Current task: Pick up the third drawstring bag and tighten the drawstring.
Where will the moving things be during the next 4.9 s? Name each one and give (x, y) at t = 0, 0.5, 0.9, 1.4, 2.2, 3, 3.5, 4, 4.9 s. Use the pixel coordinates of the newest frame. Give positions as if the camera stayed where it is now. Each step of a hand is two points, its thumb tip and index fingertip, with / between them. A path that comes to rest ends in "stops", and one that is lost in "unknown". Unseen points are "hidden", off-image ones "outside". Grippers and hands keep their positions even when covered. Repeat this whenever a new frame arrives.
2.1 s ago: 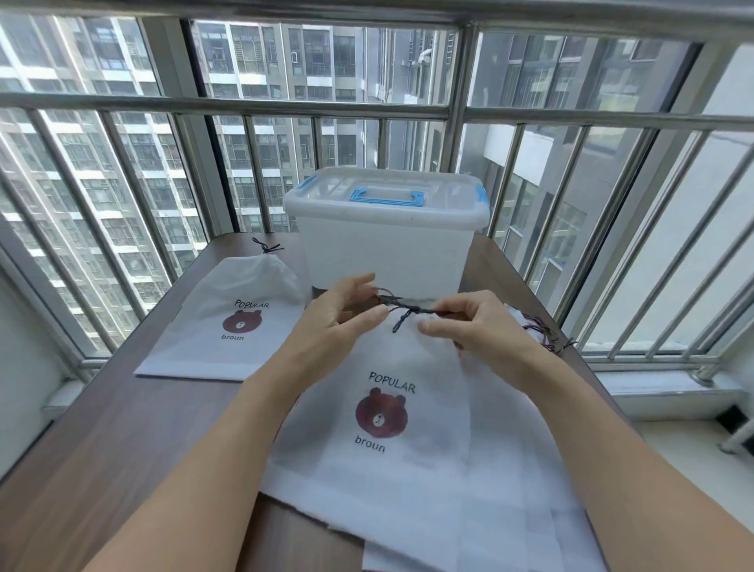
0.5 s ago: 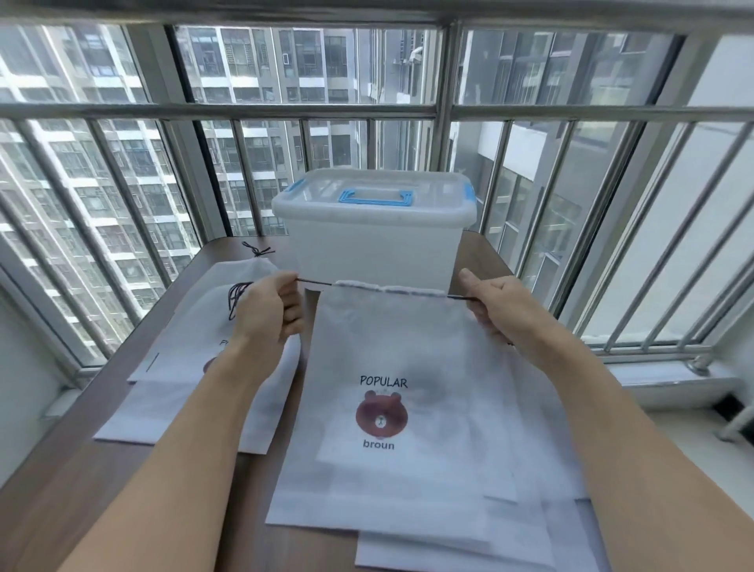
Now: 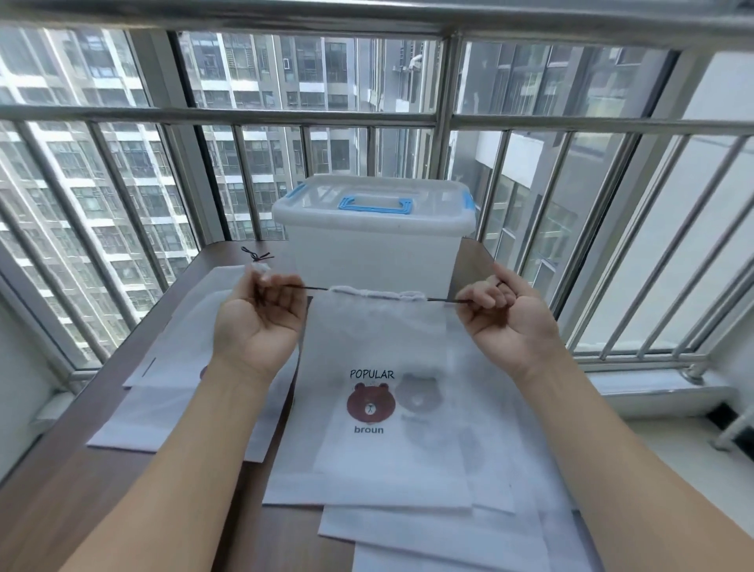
white drawstring bag with bear print: (371, 403) (376, 394) (377, 397) (374, 394) (374, 392) (367, 391) (366, 392) (365, 394) (412, 418)
left hand: (259, 259)/(258, 273) (298, 246)/(310, 245) (427, 347)/(430, 321) (403, 317)/(424, 316) (343, 280)/(374, 275) (352, 269)/(382, 277) (369, 277)/(408, 282) (272, 274)/(289, 283) (386, 316)/(342, 352)
right hand: (492, 265)/(519, 302) (498, 245)/(496, 283) (408, 324)/(376, 314) (407, 308)/(407, 273) (401, 332)/(393, 303) (400, 332)/(403, 338) (417, 279)/(426, 320) (491, 271)/(489, 282) (417, 320)/(401, 335)

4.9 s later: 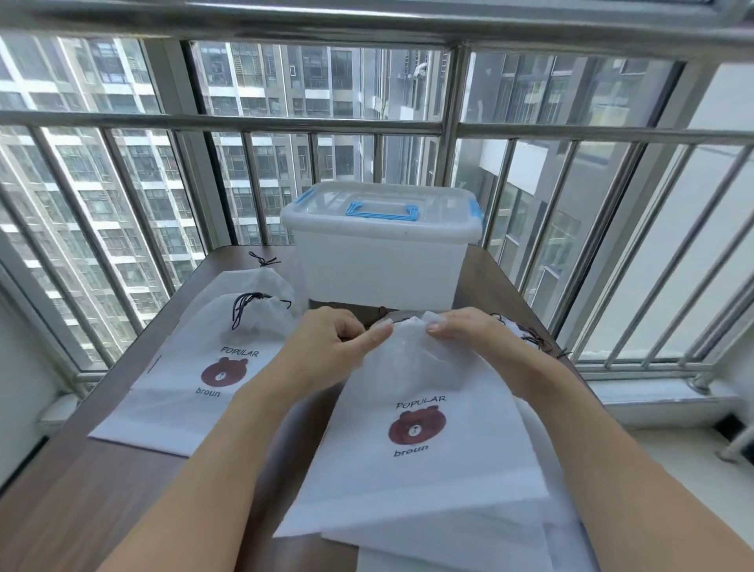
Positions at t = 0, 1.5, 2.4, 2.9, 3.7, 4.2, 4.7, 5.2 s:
white drawstring bag with bear print: (417, 425) (415, 461) (413, 478) (410, 475) (407, 470) (424, 474) (430, 479) (428, 463)
left hand: (392, 321)/(348, 357) (398, 316)/(425, 330) (407, 328)/(423, 341) (408, 323)/(408, 326) (397, 321)/(414, 320) (419, 345)/(423, 336) (411, 328)/(416, 347) (381, 310)/(402, 329)
right hand: (423, 326)/(407, 341) (420, 300)/(423, 308) (430, 310)/(436, 321) (429, 304)/(439, 322) (419, 319)/(411, 310) (409, 322)/(402, 318) (404, 321)/(401, 313) (413, 319)/(412, 315)

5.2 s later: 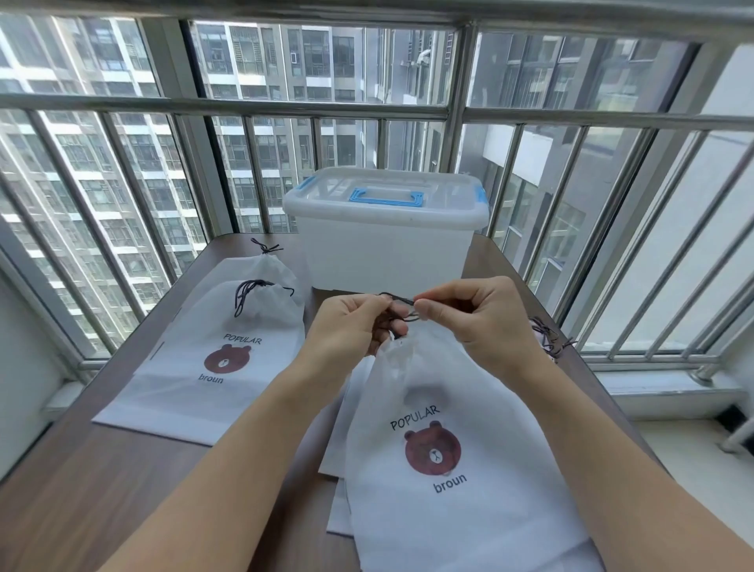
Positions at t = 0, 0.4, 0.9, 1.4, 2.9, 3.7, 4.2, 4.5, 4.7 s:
white drawstring bag with bear print: (432, 449) (431, 435) (428, 438) (429, 441) (416, 426) (426, 431) (408, 444) (413, 438) (416, 440)
left hand: (385, 297)/(407, 316) (372, 292)/(390, 301) (375, 292)/(392, 306) (391, 306)/(377, 313) (390, 308)/(392, 296) (403, 317)/(411, 305) (405, 319)/(416, 307) (402, 315)/(408, 304) (404, 316)/(412, 311)
right hand: (418, 306)/(417, 302) (415, 311)/(414, 310) (409, 314)/(406, 320) (406, 320)/(404, 316) (414, 318)/(415, 312) (409, 326)/(415, 316) (407, 337)/(403, 328) (423, 313)/(423, 316) (432, 322)/(430, 321)

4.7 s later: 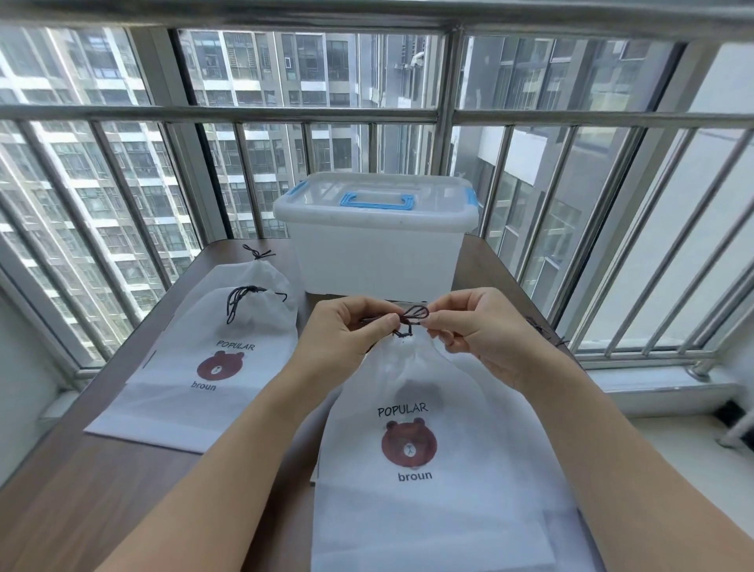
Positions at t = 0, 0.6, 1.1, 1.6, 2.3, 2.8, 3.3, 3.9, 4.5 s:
white drawstring bag with bear print: (409, 443) (409, 448) (409, 449) (409, 450) (403, 452) (390, 460) (390, 457) (388, 457) (378, 464)
right hand: (423, 325)/(422, 324) (413, 314)/(412, 317) (409, 323)/(395, 325) (394, 330)/(402, 314) (401, 328)/(394, 327) (422, 325)/(405, 334) (415, 319)/(411, 320) (408, 348)/(408, 329) (418, 347)/(412, 350)

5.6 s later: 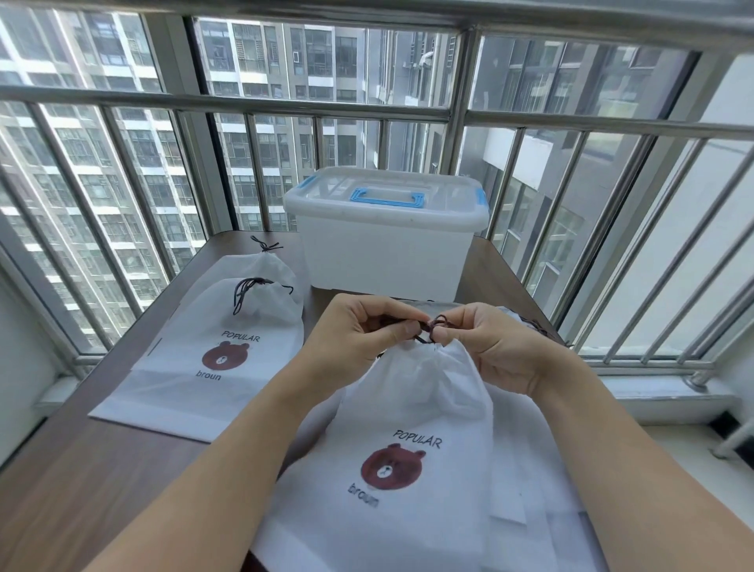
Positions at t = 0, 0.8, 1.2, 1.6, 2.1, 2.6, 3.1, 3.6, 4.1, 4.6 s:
white drawstring bag with bear print: (391, 465) (410, 455) (382, 459) (410, 448) (389, 458) (403, 452) (392, 438) (400, 445) (407, 440) (395, 434)
left hand: (413, 330)/(425, 316) (414, 327)/(424, 308) (423, 333)/(429, 320) (412, 322)/(419, 314) (411, 324)/(410, 324) (396, 317)/(405, 302) (403, 319)/(406, 314) (410, 327)/(413, 319) (411, 311)/(416, 325) (391, 299)/(394, 295)
right hand: (431, 337)/(427, 343) (438, 299)/(409, 301) (407, 341)/(414, 350) (422, 294)/(411, 327) (399, 303)/(389, 333) (409, 316)/(407, 332) (409, 304)/(405, 327) (410, 307)/(411, 329) (410, 305)/(414, 328) (415, 297)/(415, 319)

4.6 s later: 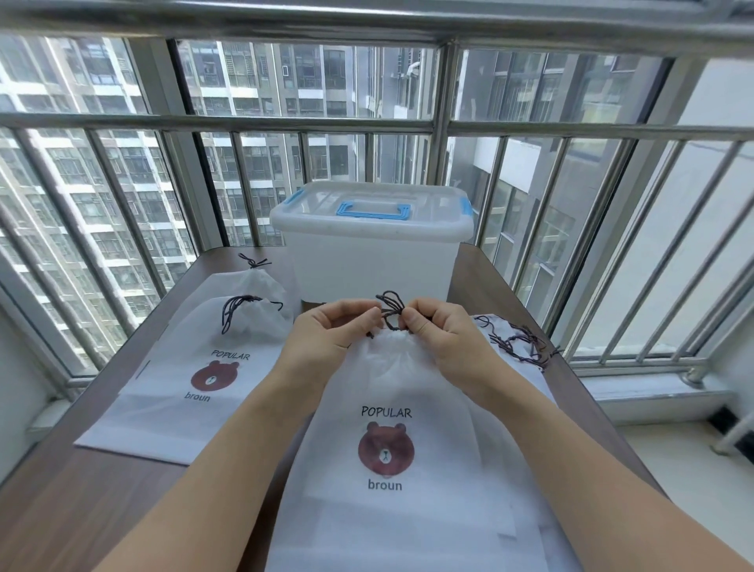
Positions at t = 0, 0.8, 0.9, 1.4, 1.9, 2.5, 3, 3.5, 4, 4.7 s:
white drawstring bag with bear print: (386, 449) (382, 453) (381, 452) (378, 453) (377, 457) (403, 460) (365, 458) (356, 454) (363, 437) (382, 425)
left hand: (378, 313)/(382, 309) (382, 318)/(387, 313) (396, 324)/(400, 317) (397, 330)/(397, 316) (385, 327)/(393, 341) (382, 321)/(401, 341) (391, 329)/(400, 312) (395, 332)/(399, 323) (354, 319)/(356, 327) (345, 308)/(348, 319)
right hand: (403, 309)/(403, 332) (397, 314)/(391, 336) (396, 315)/(386, 336) (396, 319)/(394, 341) (398, 328)/(399, 342) (397, 322)/(388, 328) (404, 325)/(385, 340) (403, 326)/(390, 342) (416, 325)/(406, 336) (422, 311)/(408, 306)

